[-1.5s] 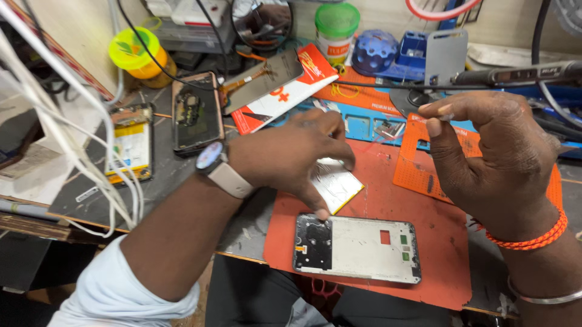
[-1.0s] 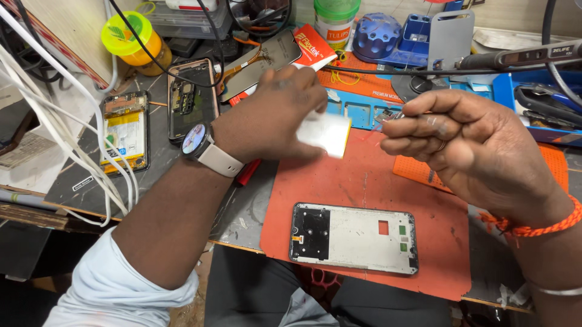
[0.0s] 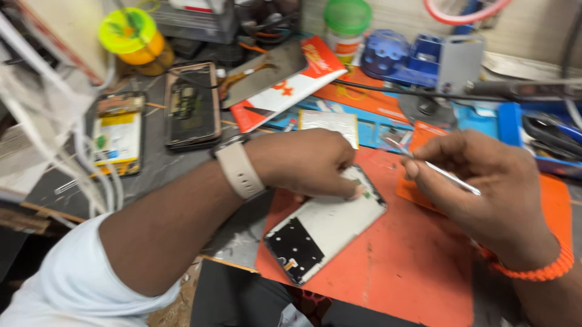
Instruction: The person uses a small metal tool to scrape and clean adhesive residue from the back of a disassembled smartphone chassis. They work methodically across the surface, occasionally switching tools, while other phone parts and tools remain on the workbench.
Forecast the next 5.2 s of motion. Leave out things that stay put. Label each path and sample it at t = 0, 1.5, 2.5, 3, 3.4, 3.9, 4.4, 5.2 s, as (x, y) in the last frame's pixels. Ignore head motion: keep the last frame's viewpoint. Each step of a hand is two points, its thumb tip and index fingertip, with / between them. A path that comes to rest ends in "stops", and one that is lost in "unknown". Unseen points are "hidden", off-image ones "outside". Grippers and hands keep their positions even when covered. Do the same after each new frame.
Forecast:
silver and black phone chassis: (326, 225) (312, 222) (314, 224) (313, 224) (315, 224) (319, 225) stops
thin metal scraping tool: (436, 169) (403, 194) (400, 193) (405, 196) (406, 197) (418, 190) (413, 190) (410, 187)
left hand: (349, 195)/(326, 186) (326, 163)/(307, 174) (332, 166)/(306, 175) stops
right hand: (415, 165)/(425, 156) (380, 192)/(390, 189) (377, 191)/(385, 185) (381, 192)/(396, 191) (384, 193)/(393, 190) (396, 190)/(401, 184) (390, 188)/(401, 187) (385, 184)/(396, 182)

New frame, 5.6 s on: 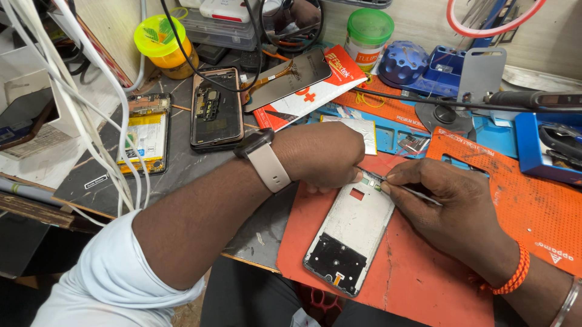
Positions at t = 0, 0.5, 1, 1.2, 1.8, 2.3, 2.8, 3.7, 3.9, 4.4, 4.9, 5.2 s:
thin metal scraping tool: (411, 191) (427, 196) (422, 197) (420, 194) (429, 196) (429, 197) (418, 191) (425, 196) (417, 192) (424, 194) (414, 190) (425, 194)
right hand: (389, 189)/(394, 183) (404, 194)/(411, 191) (397, 191)/(404, 188) (396, 189)/(402, 186) (406, 195)/(411, 192) (407, 196)/(413, 193) (399, 190)/(405, 188) (405, 195)/(408, 190) (399, 190)/(407, 190) (401, 193)/(406, 188) (390, 188)/(396, 183) (401, 194)/(404, 188)

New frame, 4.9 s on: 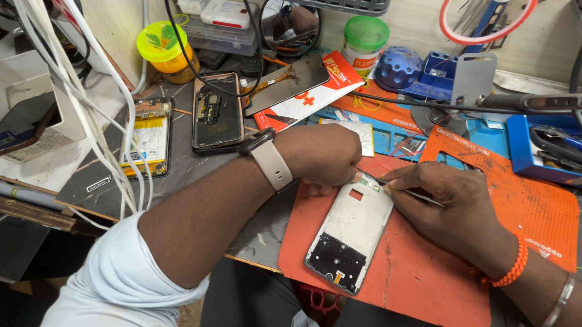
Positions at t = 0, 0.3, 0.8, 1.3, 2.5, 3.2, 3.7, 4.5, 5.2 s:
thin metal scraping tool: (413, 193) (423, 197) (421, 195) (430, 189) (424, 190) (423, 192) (425, 192) (420, 196) (433, 195)
left hand: (355, 176)/(330, 185) (356, 178)/(331, 186) (356, 177)/(331, 185) (355, 178)/(331, 185) (354, 178)/(331, 185) (355, 178)/(332, 185) (355, 178)/(332, 186) (366, 190)/(334, 189) (369, 186)/(344, 193)
right hand: (390, 191)/(395, 186) (400, 197)/(403, 192) (398, 196)/(402, 190) (402, 193)/(403, 187) (399, 189)/(399, 182) (398, 191)/(401, 185) (399, 189)/(401, 183) (397, 194)/(400, 189) (404, 194)/(408, 185)

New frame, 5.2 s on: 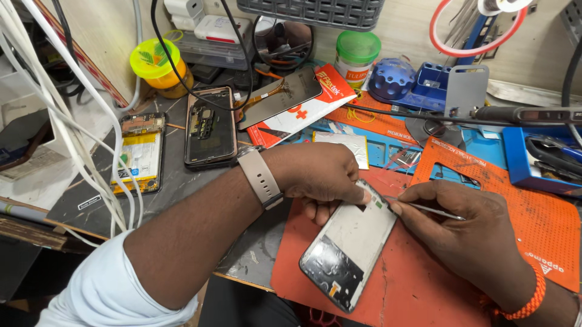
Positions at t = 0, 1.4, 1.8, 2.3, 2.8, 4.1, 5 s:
silver and black phone chassis: (348, 246) (351, 242) (347, 243) (346, 240) (350, 221) (351, 230) (341, 232)
thin metal scraping tool: (427, 209) (420, 204) (411, 200) (404, 199) (397, 197) stops
left hand: (363, 201)/(339, 207) (365, 197)/(343, 207) (362, 197)/(339, 206) (366, 193)/(349, 204) (362, 185)/(344, 193) (362, 192)/(342, 202) (357, 195)/(339, 201)
right hand: (398, 208)/(403, 199) (397, 202)/(399, 195) (389, 199)/(390, 191) (404, 193)/(399, 181) (491, 206)/(532, 140) outside (425, 205)/(443, 202)

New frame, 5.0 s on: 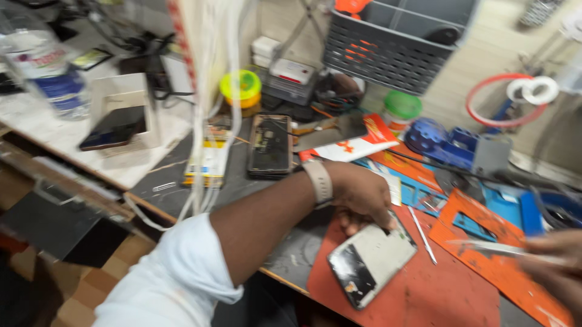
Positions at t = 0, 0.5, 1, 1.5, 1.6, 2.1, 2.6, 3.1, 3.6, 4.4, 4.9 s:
curved metal tweezers: (505, 249) (448, 251) (459, 263) (459, 263) (458, 264) (442, 244) (437, 259) (436, 258) (435, 254) (466, 261) (467, 269)
left hand: (392, 229)/(373, 231) (397, 234)/(374, 232) (398, 232)/(381, 240) stops
right hand: (459, 247)/(475, 248) (456, 262)/(445, 242) (439, 259)/(447, 254) (442, 258)/(449, 252) (442, 260)/(447, 258) (449, 246)/(441, 246) (445, 269)/(445, 262) (442, 270)/(440, 263) (436, 261)/(437, 258) (485, 264)/(457, 249) (440, 265)/(439, 252)

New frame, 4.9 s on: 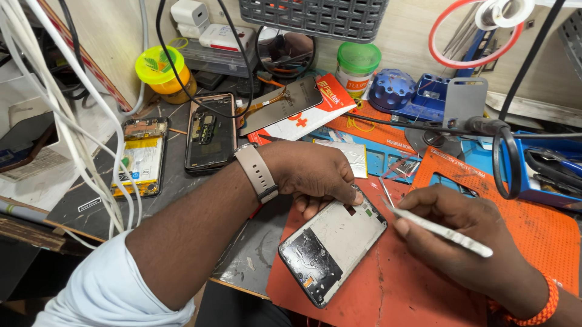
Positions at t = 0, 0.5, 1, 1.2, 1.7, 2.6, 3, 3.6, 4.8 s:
silver and black phone chassis: (333, 247) (332, 247) (332, 247) (332, 247) (332, 248) (331, 247) (331, 247) (331, 248) (317, 244)
curved metal tweezers: (436, 229) (435, 211) (436, 215) (434, 214) (434, 214) (434, 209) (427, 203) (428, 205) (415, 189)
right hand: (408, 229)/(407, 215) (407, 217)/(402, 198) (405, 221)/(399, 210) (405, 220)/(399, 211) (404, 221)/(398, 212) (406, 218)/(398, 210) (399, 210)/(396, 203) (402, 213)/(395, 206) (419, 209)/(436, 187)

